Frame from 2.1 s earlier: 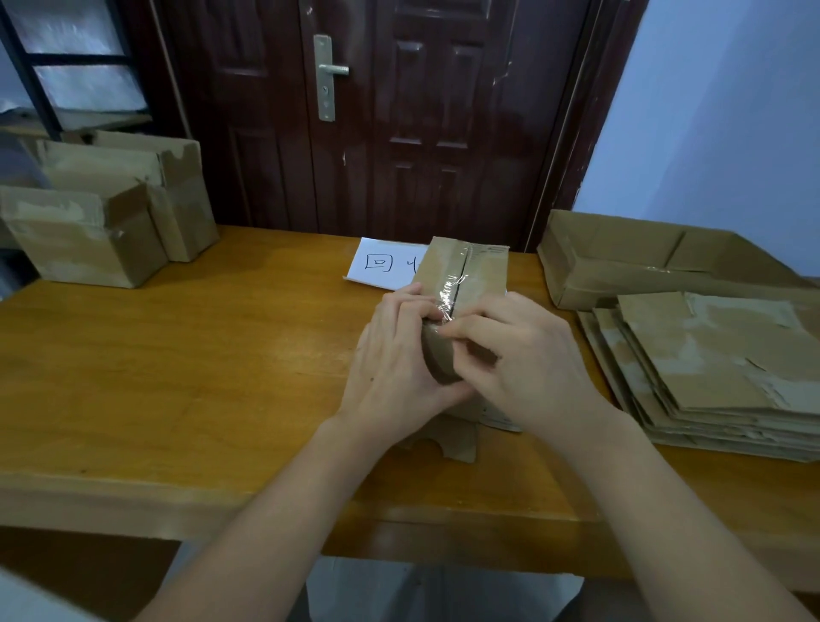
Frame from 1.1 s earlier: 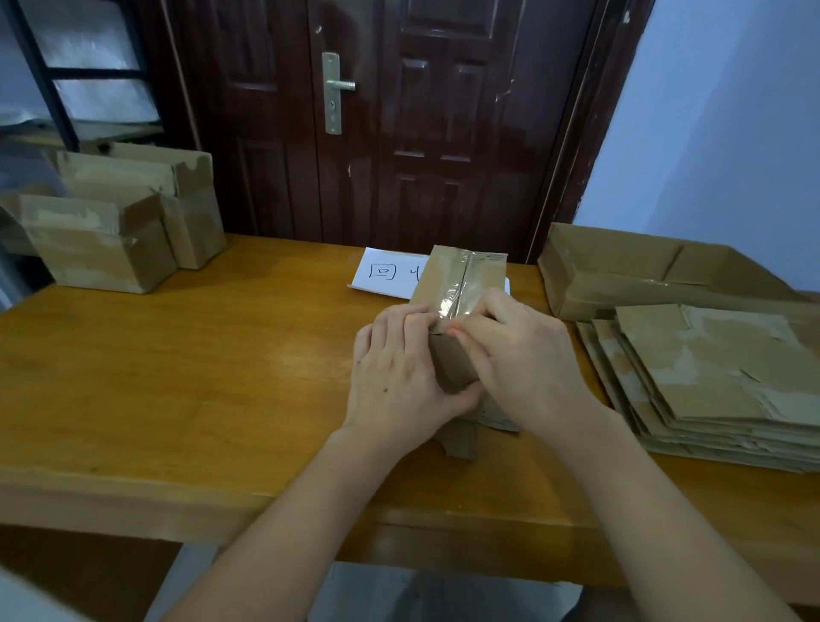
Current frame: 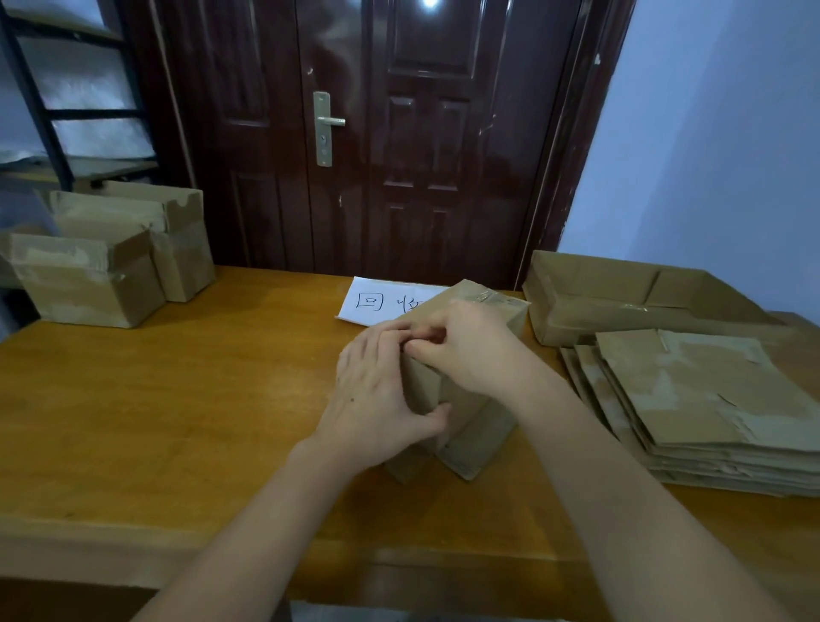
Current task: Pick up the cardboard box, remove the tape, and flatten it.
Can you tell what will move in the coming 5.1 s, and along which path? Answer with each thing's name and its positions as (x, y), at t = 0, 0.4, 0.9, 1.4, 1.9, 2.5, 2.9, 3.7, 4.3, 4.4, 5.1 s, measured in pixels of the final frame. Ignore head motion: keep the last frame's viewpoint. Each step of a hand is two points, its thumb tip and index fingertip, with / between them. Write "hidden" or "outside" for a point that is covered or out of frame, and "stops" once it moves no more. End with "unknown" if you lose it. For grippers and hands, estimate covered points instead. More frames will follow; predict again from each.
strip of clear packing tape: (480, 300) (496, 307) (415, 328) (491, 312) (490, 311) hidden hidden (453, 313) (439, 328) (444, 322) (466, 313)
left hand: (449, 405)/(418, 332) (432, 408)/(408, 321) (437, 381)/(405, 321) (432, 383)/(403, 320) (430, 383)/(401, 317) (433, 387)/(404, 319) (432, 386)/(404, 319) (432, 385)/(405, 321) (434, 385)/(408, 319) stops
right hand: (411, 342)/(412, 351) (431, 338)/(420, 324) (408, 327)/(399, 317) (405, 320)/(409, 332) (406, 321)/(397, 325) (432, 307)/(431, 314) (419, 314)/(410, 291) (457, 298)/(461, 307) (441, 318)/(449, 322) (448, 313)/(455, 328) (450, 307)/(449, 305)

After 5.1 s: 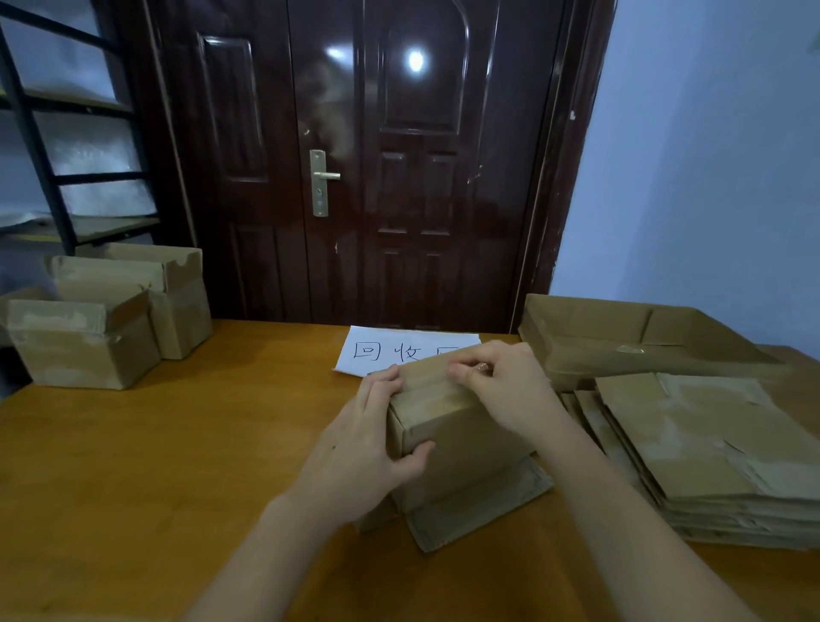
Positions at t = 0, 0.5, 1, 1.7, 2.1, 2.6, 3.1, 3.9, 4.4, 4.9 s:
strip of clear packing tape: (464, 365) (473, 363) (475, 366) (481, 362) (480, 371) (519, 351) (517, 361) (512, 369) (523, 372) (529, 381)
left hand: (437, 450)/(409, 380) (472, 411)/(421, 373) (463, 418)/(430, 368) (461, 420)/(430, 367) (463, 423)/(433, 372) (461, 422)/(432, 370) (464, 422)/(434, 372) (516, 414)/(479, 357) (508, 412)/(477, 354) (510, 415)/(478, 354)
right hand: (447, 361)/(446, 358) (472, 351)/(472, 355) (482, 351)/(481, 337) (480, 355)/(476, 353) (481, 363)/(483, 368) (531, 338)/(533, 348) (508, 356)/(510, 352) (512, 360)/(510, 362) (525, 374)/(516, 360) (518, 389)/(517, 378)

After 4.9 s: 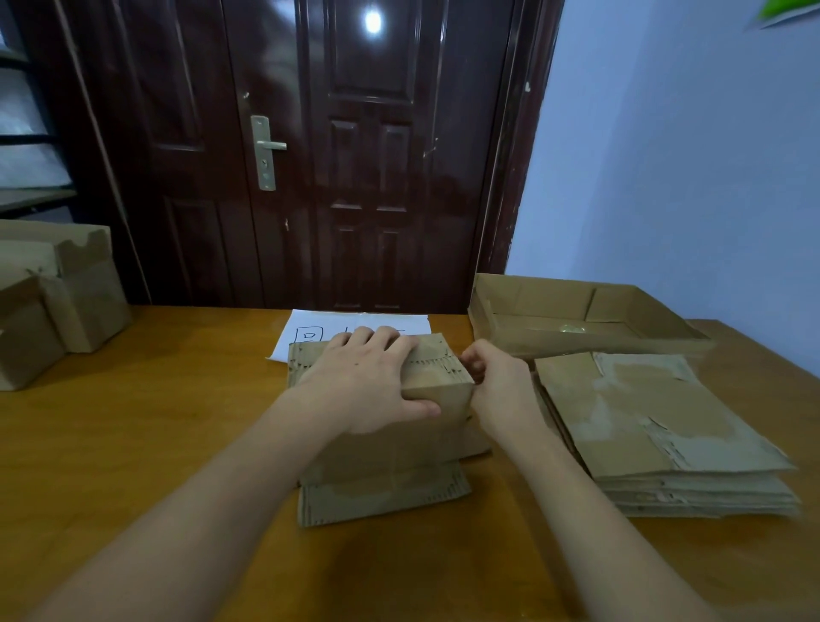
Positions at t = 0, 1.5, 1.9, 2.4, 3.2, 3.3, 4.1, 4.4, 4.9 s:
brown cardboard box with notched flaps: (382, 430) (371, 428) (370, 428) (370, 426) (357, 424) (356, 427) (350, 437) (351, 434) (350, 426)
strip of clear packing tape: (466, 365) (463, 398) (511, 312) (508, 307) hidden hidden hidden hidden hidden
left hand: (441, 404)/(414, 339) (424, 416)/(417, 343) (423, 417)/(417, 343) (422, 415)/(417, 340) (352, 400)/(340, 343) (343, 406)/(335, 345) (309, 450)/(325, 422) (321, 429)/(329, 415) (355, 391)/(330, 309)
right hand: (456, 374)/(454, 364) (460, 393)/(466, 388) (523, 317)/(521, 303) (521, 310)/(509, 300) (384, 397)/(387, 336) (385, 390)/(386, 335) (389, 452)/(386, 427) (386, 435)/(384, 393) (389, 430)/(381, 389)

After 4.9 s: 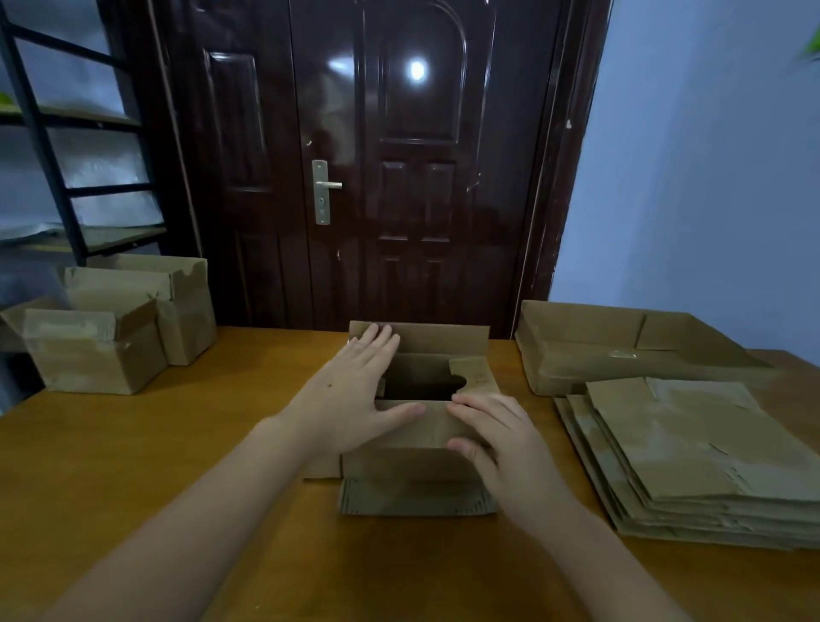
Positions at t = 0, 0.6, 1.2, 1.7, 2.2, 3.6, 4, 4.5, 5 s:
brown cardboard box with notched flaps: (418, 433) (416, 434) (415, 430) (416, 429) (415, 427) (412, 420) (414, 417) (418, 416) (432, 424)
left hand: (424, 401)/(398, 329) (425, 417)/(394, 349) (401, 394)/(395, 374) (368, 394)/(352, 345) (402, 372)/(378, 338) (386, 368)/(362, 330) (319, 405)/(280, 343) (384, 421)/(333, 362) (357, 396)/(329, 342)
right hand: (453, 439)/(445, 401) (420, 439)/(426, 337) (419, 442)/(426, 354) (420, 444)/(426, 355) (415, 438)/(412, 369) (492, 387)/(495, 358) (507, 383)/(513, 344) (451, 437)/(504, 371) (482, 404)/(525, 349)

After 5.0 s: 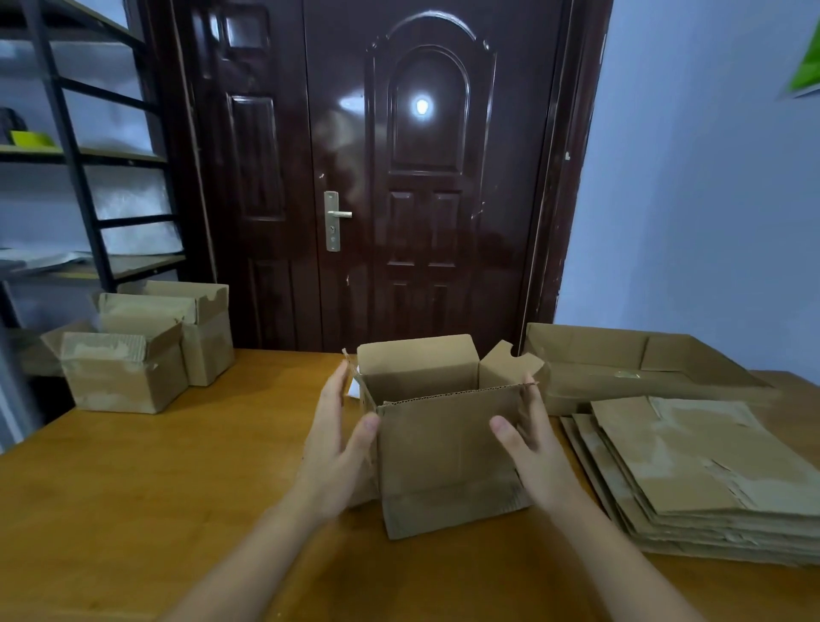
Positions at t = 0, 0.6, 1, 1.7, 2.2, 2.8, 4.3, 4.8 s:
brown cardboard box with notched flaps: (443, 439) (449, 434) (441, 440) (477, 463) (467, 438) (454, 456) (416, 528) (407, 504)
left hand: (375, 410)/(347, 361) (390, 388)/(384, 363) (422, 416)/(409, 352) (509, 426)/(523, 406) (426, 388)/(404, 363) (421, 423)/(379, 372) (398, 580)/(413, 470) (360, 484)/(345, 449)
right hand: (491, 418)/(530, 367) (516, 384)/(532, 368) (497, 392)/(499, 373) (495, 389)/(510, 347) (521, 375)/(504, 332) (486, 419)/(489, 374) (448, 502)/(446, 430) (447, 511)/(478, 481)

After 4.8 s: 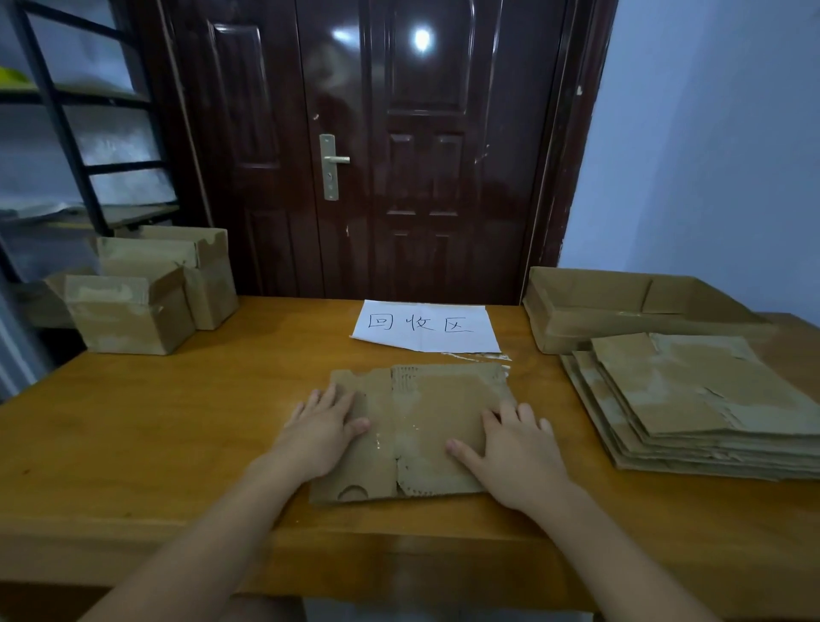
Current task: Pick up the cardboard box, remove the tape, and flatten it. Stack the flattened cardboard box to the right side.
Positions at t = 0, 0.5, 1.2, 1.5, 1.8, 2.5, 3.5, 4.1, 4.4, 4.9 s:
brown cardboard box with notched flaps: (413, 431) (422, 419) (696, 357) (705, 395) (706, 402) (691, 401) (584, 346) stops
small open cardboard box: (128, 312) (128, 312) (128, 312) (128, 312) (128, 312) (128, 312) (128, 312) (133, 307) (133, 314) (217, 349)
left hand: (367, 415)/(352, 385) (373, 403)/(360, 378) (626, 349)/(591, 313) (657, 389)/(608, 348) (673, 397)/(645, 363) (714, 412)/(676, 373) (352, 333)/(342, 304) (145, 301)/(128, 263) (150, 311)/(141, 274) (211, 343)/(203, 293)
right hand: (451, 436)/(480, 412) (472, 434)/(504, 393) (758, 380)/(784, 326) (767, 417)/(778, 373) (766, 418)/(765, 388) (717, 387)/(716, 368) (384, 335)/(377, 301) (160, 297)/(147, 261) (162, 295)/(152, 288) (278, 328)/(255, 311)

